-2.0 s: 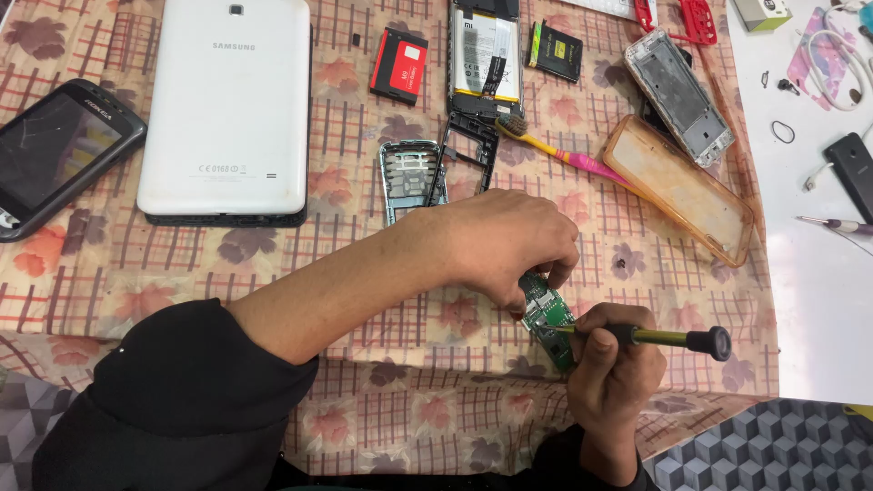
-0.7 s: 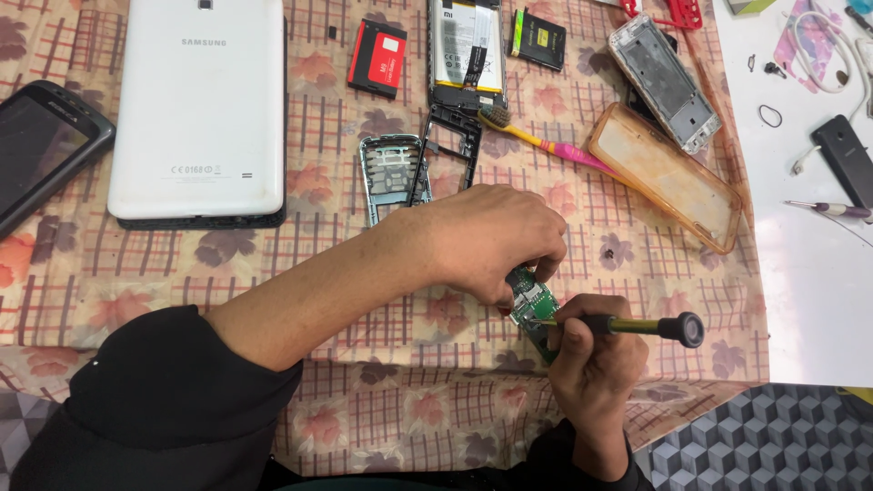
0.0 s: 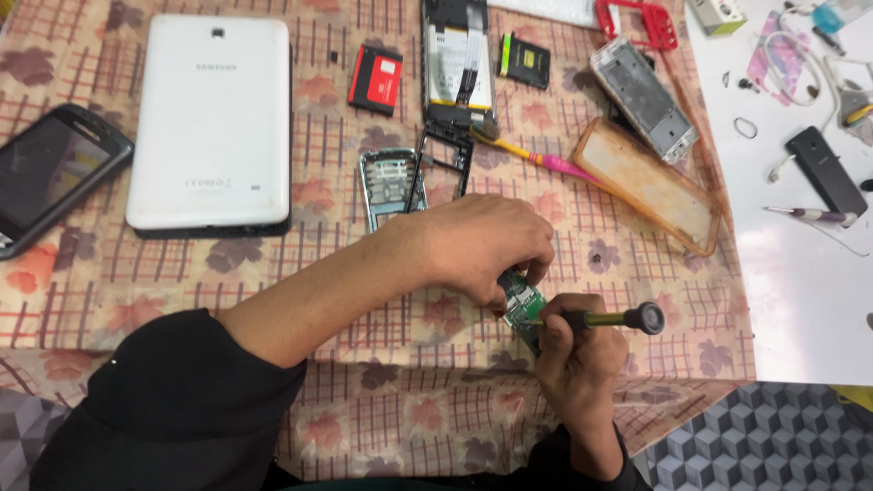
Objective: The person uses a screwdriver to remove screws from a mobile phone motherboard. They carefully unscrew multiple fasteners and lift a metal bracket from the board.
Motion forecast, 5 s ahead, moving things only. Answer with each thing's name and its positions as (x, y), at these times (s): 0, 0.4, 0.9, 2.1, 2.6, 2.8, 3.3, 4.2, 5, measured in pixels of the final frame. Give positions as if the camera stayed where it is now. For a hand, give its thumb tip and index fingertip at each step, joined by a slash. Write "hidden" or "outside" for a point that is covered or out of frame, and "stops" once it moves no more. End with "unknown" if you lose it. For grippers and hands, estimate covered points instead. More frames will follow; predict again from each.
green and black screwdriver: (592, 319) (614, 326) (608, 324) (717, 372) (615, 332) (724, 366) (570, 420) (548, 413) (591, 414)
green phone motherboard: (525, 311) (528, 311) (526, 311) (535, 314) (534, 314) (536, 318) stops
left hand: (494, 310)/(522, 279) (494, 311)/(525, 277) (495, 311)/(522, 278) (495, 308)/(522, 276) (504, 335)/(538, 289) (504, 350)/(546, 302) (503, 350)/(542, 309) stops
right hand: (554, 307)/(552, 312) (578, 318)/(567, 315) (571, 314)/(561, 312) (716, 378)/(669, 354) (580, 325)/(572, 322) (718, 363)/(668, 350) (548, 405)/(554, 388) (527, 388)/(538, 386) (564, 408)/(578, 405)

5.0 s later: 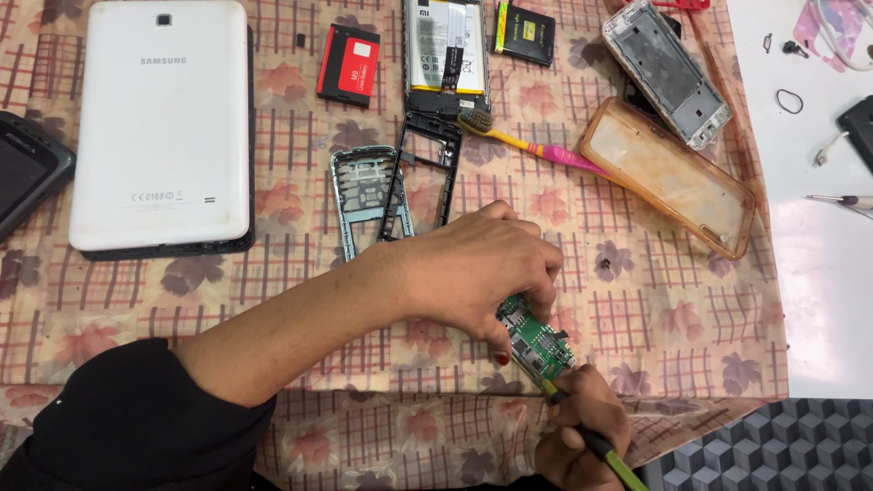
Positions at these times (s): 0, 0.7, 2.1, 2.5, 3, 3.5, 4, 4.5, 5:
green and black screwdriver: (592, 441) (612, 408) (618, 420) (618, 415) (621, 402) (588, 302) (615, 352) (594, 320) (610, 336)
green phone motherboard: (533, 337) (528, 333) (531, 337) (529, 333) (527, 334) (520, 326) stops
left hand: (498, 361)/(535, 326) (491, 361)/(531, 323) (491, 361)/(528, 324) (490, 365)/(529, 322) (493, 358)/(530, 323) (486, 357)/(511, 322) (485, 351)/(529, 322) stops
right hand: (562, 432)/(577, 430) (570, 390)/(576, 370) (571, 403)/(579, 388) (575, 404)/(574, 376) (579, 394)/(575, 367) (556, 309)/(548, 309) (572, 347)/(561, 333) (559, 319)/(555, 320) (571, 326)/(560, 322)

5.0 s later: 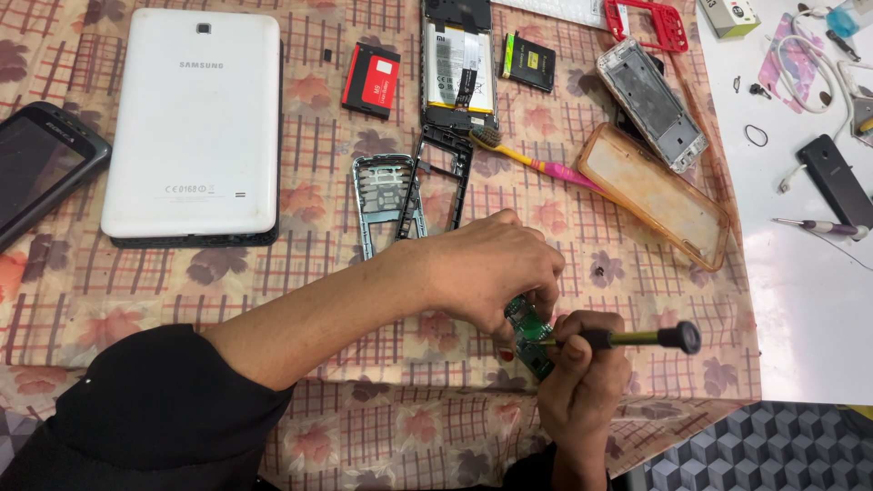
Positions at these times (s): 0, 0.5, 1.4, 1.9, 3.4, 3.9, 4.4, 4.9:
green and black screwdriver: (614, 338) (609, 331) (715, 396) (651, 376) (610, 386) (639, 386) (632, 389) (663, 386)
green phone motherboard: (531, 330) (528, 327) (521, 342) stops
left hand: (496, 354)/(536, 324) (494, 356)/(531, 323) (483, 352)/(544, 344) (485, 353)/(527, 352) (487, 353)/(523, 353) (485, 352)/(514, 357) stops
right hand: (579, 327)/(566, 325) (581, 332)/(571, 329) (715, 406)/(671, 379) (627, 375)/(604, 359) (569, 379)/(563, 363) (601, 385)/(583, 368) (592, 388)/(580, 368) (642, 393)/(615, 372)

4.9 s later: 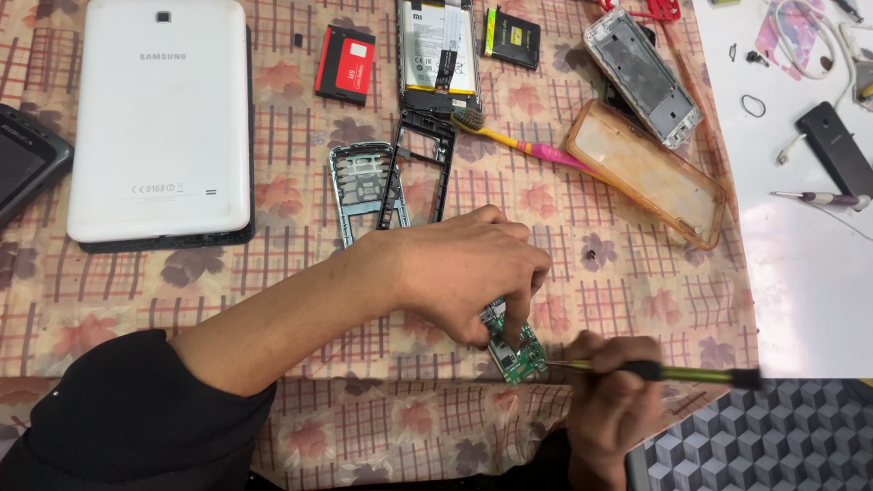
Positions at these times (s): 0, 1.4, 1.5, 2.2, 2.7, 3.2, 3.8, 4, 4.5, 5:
green and black screwdriver: (652, 371) (629, 387) (628, 392) (632, 401) (585, 445) (601, 357) (595, 415) (575, 310) (554, 433) (601, 457)
left hand: (471, 342)/(502, 344) (496, 356)/(520, 335) (496, 354)/(515, 334) (497, 359)/(514, 339) (494, 366)/(520, 344) (490, 364)/(519, 342) (494, 357)/(515, 337) (491, 354)/(508, 337) (498, 355)/(514, 336) (496, 360)/(519, 337)
right hand: (629, 379)/(603, 357) (589, 386)/(577, 366) (590, 393)/(578, 370) (597, 410)/(588, 377) (538, 414)/(555, 405) (566, 355)/(554, 354) (564, 394)/(568, 376) (556, 322)/(547, 323) (538, 439)/(554, 423) (578, 430)/(579, 430)

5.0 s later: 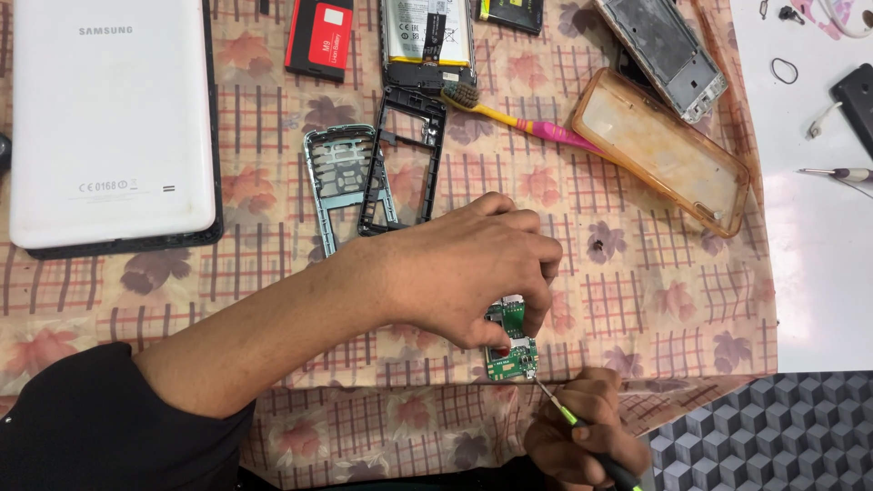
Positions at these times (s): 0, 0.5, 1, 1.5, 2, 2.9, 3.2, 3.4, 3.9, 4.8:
green and black screwdriver: (603, 456) (555, 455) (551, 455) (579, 442) (538, 460) (558, 454) (560, 447) (560, 446) (536, 457) (550, 445)
right hand: (579, 427)/(580, 425) (543, 453)/(556, 442) (525, 429)/(539, 431) (551, 415)/(575, 402) (531, 417)/(548, 412) (522, 438)/(541, 417) (522, 435)/(542, 408) (524, 432)/(543, 406) (514, 432)/(526, 411) (530, 410)/(543, 397)

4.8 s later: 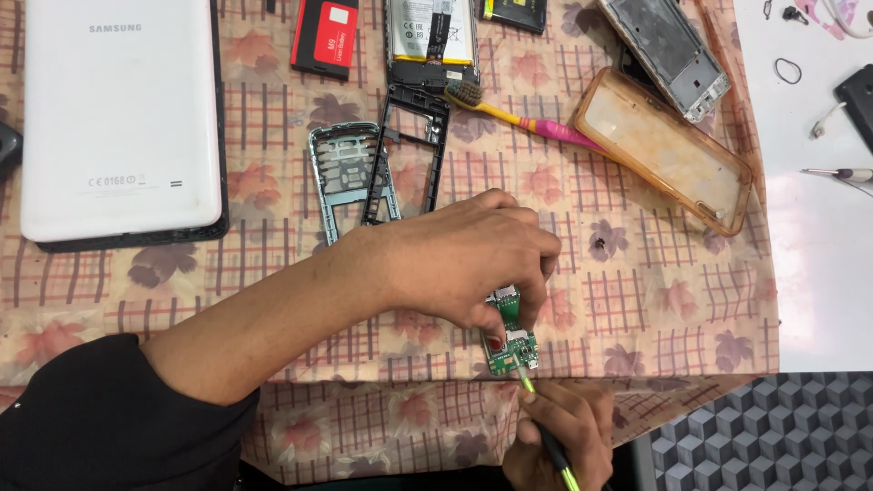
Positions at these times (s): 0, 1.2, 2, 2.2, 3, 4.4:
green and black screwdriver: (552, 443) (518, 445) (511, 413) (519, 411) (511, 419) (508, 405)
green phone motherboard: (507, 319) (509, 298) (494, 305) stops
left hand: (488, 351)/(519, 330) (512, 330)/(564, 265) (435, 358)/(554, 295) (437, 356)/(548, 294) (434, 359)/(548, 294) (441, 364)/(554, 296)
right hand: (533, 408)/(546, 396) (493, 434)/(495, 418) (506, 419)/(533, 417) (511, 412)/(532, 412) (505, 419)/(535, 421) (501, 407)/(527, 408)

